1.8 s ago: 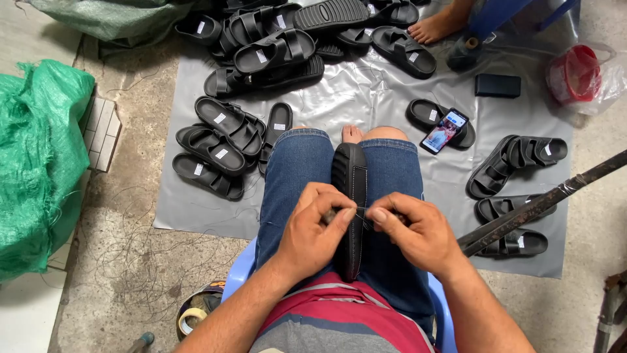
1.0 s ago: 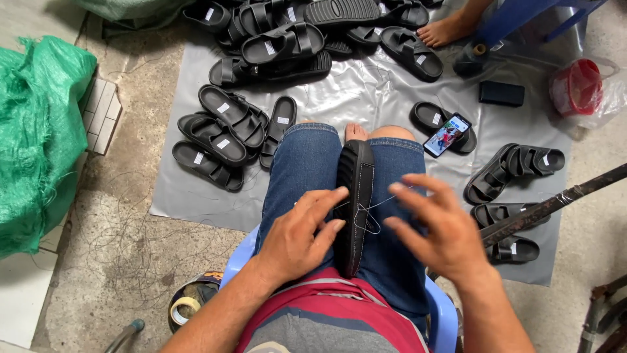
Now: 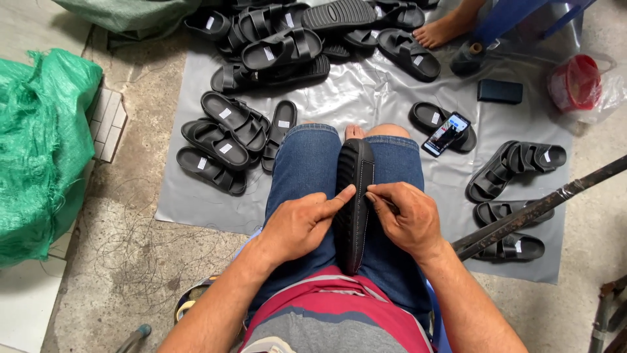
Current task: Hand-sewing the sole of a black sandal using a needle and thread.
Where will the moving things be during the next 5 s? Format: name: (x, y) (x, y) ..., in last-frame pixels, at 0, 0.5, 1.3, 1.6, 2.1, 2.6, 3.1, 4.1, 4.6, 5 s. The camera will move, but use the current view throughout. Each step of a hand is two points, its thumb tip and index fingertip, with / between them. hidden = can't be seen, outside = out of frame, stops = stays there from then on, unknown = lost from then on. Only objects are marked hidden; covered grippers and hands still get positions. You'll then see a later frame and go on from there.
sewing awl needle: (386, 202) (372, 195) (363, 193) (360, 193) (354, 193) (348, 194) (359, 191) (383, 189) (396, 188) (367, 214)
thin sewing thread: (337, 204) (324, 200) (288, 215) (286, 220) (283, 219) (339, 197) (331, 206) (385, 209) (387, 208) (357, 202)
left hand: (333, 213)/(352, 194) (274, 181)/(270, 161) (355, 224)/(347, 200) (358, 224)/(355, 202) (351, 226)/(349, 203) (349, 227)/(347, 204) (308, 220)/(310, 214) (364, 211)/(364, 176) (366, 197)/(370, 189) (349, 199)/(354, 193)
right hand: (369, 193)/(369, 190) (394, 208)/(377, 192) (390, 205)/(366, 194) (382, 212)/(369, 191) (383, 204)/(361, 193) (366, 199)/(358, 195) (378, 203)/(367, 197) (427, 209)/(398, 179) (417, 207)/(393, 177) (359, 218)/(356, 227)

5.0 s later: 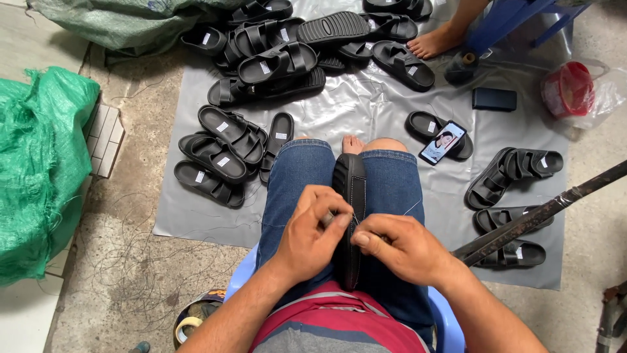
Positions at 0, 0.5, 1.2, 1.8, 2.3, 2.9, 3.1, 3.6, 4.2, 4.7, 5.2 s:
sewing awl needle: (364, 231) (369, 222) (376, 209) (376, 216) (385, 253) (372, 208) (362, 206) (359, 205) hidden hidden (354, 204)
thin sewing thread: (355, 220) (360, 229) (339, 220) (341, 216) (342, 214) (375, 239) (372, 242) (371, 243) (379, 251) (373, 246) (339, 217)
left hand: (346, 217)/(352, 211) (345, 239)/(347, 233) (310, 285)/(331, 288) (325, 225)/(342, 204) (240, 194)/(242, 188) (353, 229)/(343, 200) (352, 230)/(342, 210) (352, 230)/(341, 211) (354, 228)/(350, 212) (353, 232)/(348, 211) (325, 230)/(330, 220)
right hand: (357, 236)/(354, 245) (409, 225)/(411, 233) (362, 208)/(362, 201) (362, 208)/(361, 206) (372, 257)/(373, 257) (404, 224)/(373, 205) (392, 217)/(364, 203) (390, 216)/(358, 201) (383, 223)/(365, 200) (375, 209)/(357, 202) (371, 217)/(359, 204)

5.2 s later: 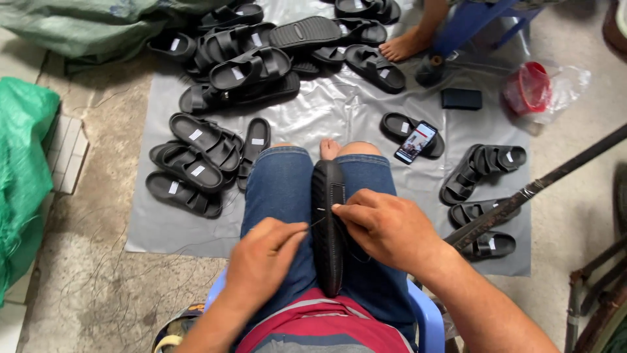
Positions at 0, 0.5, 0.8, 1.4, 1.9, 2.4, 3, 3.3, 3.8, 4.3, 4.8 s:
sewing awl needle: (329, 209) (325, 209) (327, 208) (346, 215) (362, 222) (360, 223) (358, 226) (351, 231) (351, 219) (352, 206) (353, 210)
thin sewing thread: (315, 223) (323, 217) (320, 211) (353, 238) (351, 215) (338, 210) (333, 222) (334, 225) (339, 221) (331, 218) (322, 215)
left hand: (301, 237)/(306, 227) (313, 233)/(321, 231) (314, 224)/(307, 209) (318, 224)/(334, 195) (337, 221)/(343, 212) (335, 216)/(337, 206) (328, 239)/(328, 232) (329, 243)/(329, 236) (304, 243)/(310, 220) (279, 292)/(304, 290) (308, 227)/(320, 204)
right hand: (346, 221)/(334, 209) (343, 222)/(332, 211) (344, 220)/(333, 209) (392, 220)/(366, 187) (351, 236)/(359, 183) (341, 212)/(336, 206) (345, 222)/(349, 228) (344, 231)/(346, 231) (394, 205)/(398, 183) (338, 201)/(337, 199) (338, 207)/(338, 204)

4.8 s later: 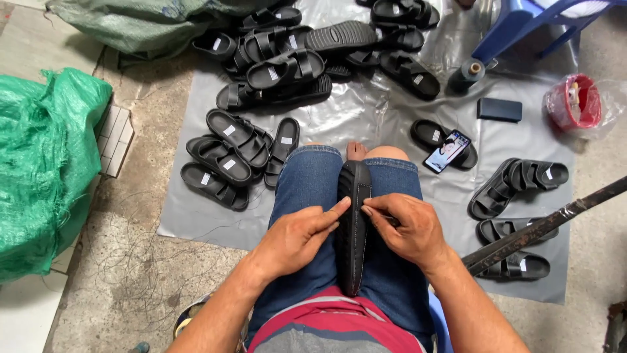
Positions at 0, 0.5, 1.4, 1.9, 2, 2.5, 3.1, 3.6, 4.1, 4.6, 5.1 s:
sewing awl needle: (380, 212) (363, 209) (359, 206) (357, 205) (356, 203) (359, 208) (355, 208) (398, 199) (378, 208) (410, 206) (414, 155)
thin sewing thread: (350, 215) (342, 211) (290, 234) (290, 232) (291, 231) (338, 226) (342, 212) (376, 217) (366, 210) (367, 218) (342, 205)
left hand: (334, 225)/(348, 203) (337, 225)/(334, 192) (356, 233)/(352, 212) (351, 235)/(348, 212) (352, 234)/(349, 211) (315, 241)/(321, 234) (330, 218)/(324, 197) (353, 225)/(357, 189) (352, 208)/(359, 205) (342, 227)/(340, 187) (341, 234)/(341, 193)
right hand: (366, 208)/(366, 205) (392, 218)/(370, 208) (384, 227)/(365, 204) (376, 211)/(359, 202) (372, 209)/(359, 201) (374, 222)/(366, 207) (370, 224)/(361, 207) (430, 224)/(401, 191) (378, 212)/(379, 219) (388, 211)/(392, 215) (397, 164)/(392, 175)

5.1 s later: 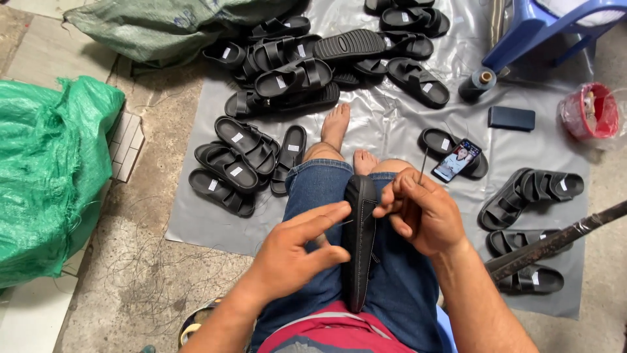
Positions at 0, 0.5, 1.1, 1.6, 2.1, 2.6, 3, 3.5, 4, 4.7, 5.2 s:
sewing awl needle: (422, 172) (442, 205) (370, 216) (369, 215) (372, 212) (357, 211) (363, 210) (360, 212) (401, 201) (379, 220) (408, 222)
thin sewing thread: (347, 222) (345, 222) hidden hidden (295, 235) (290, 229) (349, 224) (346, 213) (384, 213) (373, 219) (370, 228)
left hand: (346, 253)/(346, 211) (287, 220)/(301, 234) (358, 247)/(349, 208) (357, 247)/(352, 220) (362, 246)/(360, 221) (350, 244)/(348, 220) (335, 239)/(339, 228) (336, 217)/(335, 202) (369, 234)/(369, 195) (365, 238)/(369, 231) (353, 235)/(360, 224)
right hand: (405, 180)/(399, 191) (420, 216)/(420, 228) (403, 226)/(372, 211) (400, 225)/(369, 211) (392, 222)/(373, 209) (377, 218)/(360, 208) (377, 220)/(372, 208) (378, 228)/(369, 212) (438, 232)/(406, 196) (382, 222)/(384, 215) (391, 228)/(389, 234)

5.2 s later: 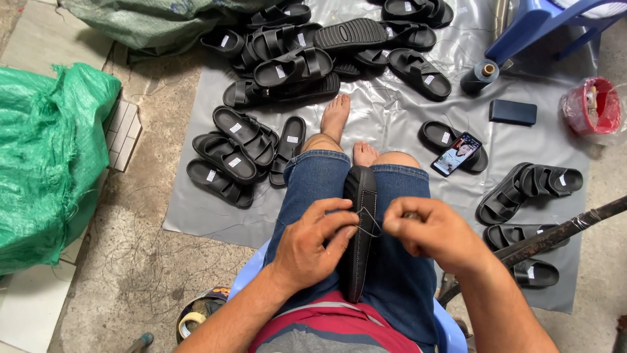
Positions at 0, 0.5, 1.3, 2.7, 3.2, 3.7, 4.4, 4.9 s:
black sandal with stitched sole: (358, 233) (354, 234) (354, 234) (353, 224) (372, 222) (357, 227) (364, 231) (362, 236)
sewing awl needle: (407, 216) (414, 164) hidden (363, 201) (382, 204) (375, 205) (373, 202) hidden
thin sewing thread: (368, 222) (366, 217) (362, 210) (291, 223) hidden hidden (359, 198) (394, 214)
left hand: (351, 228)/(358, 217) (332, 243)/(352, 223) (293, 198)/(289, 176) (358, 239)/(353, 210) (368, 238)/(374, 218) (355, 217)/(366, 212) (354, 208)/(367, 161) (363, 210)/(378, 187)
right hand: (389, 222)/(387, 228) (395, 176)/(396, 184) (428, 207)/(408, 183) (385, 206)/(365, 199) (398, 213)/(393, 201) (386, 215)/(376, 200) (392, 216)/(377, 203) (444, 215)/(417, 181)

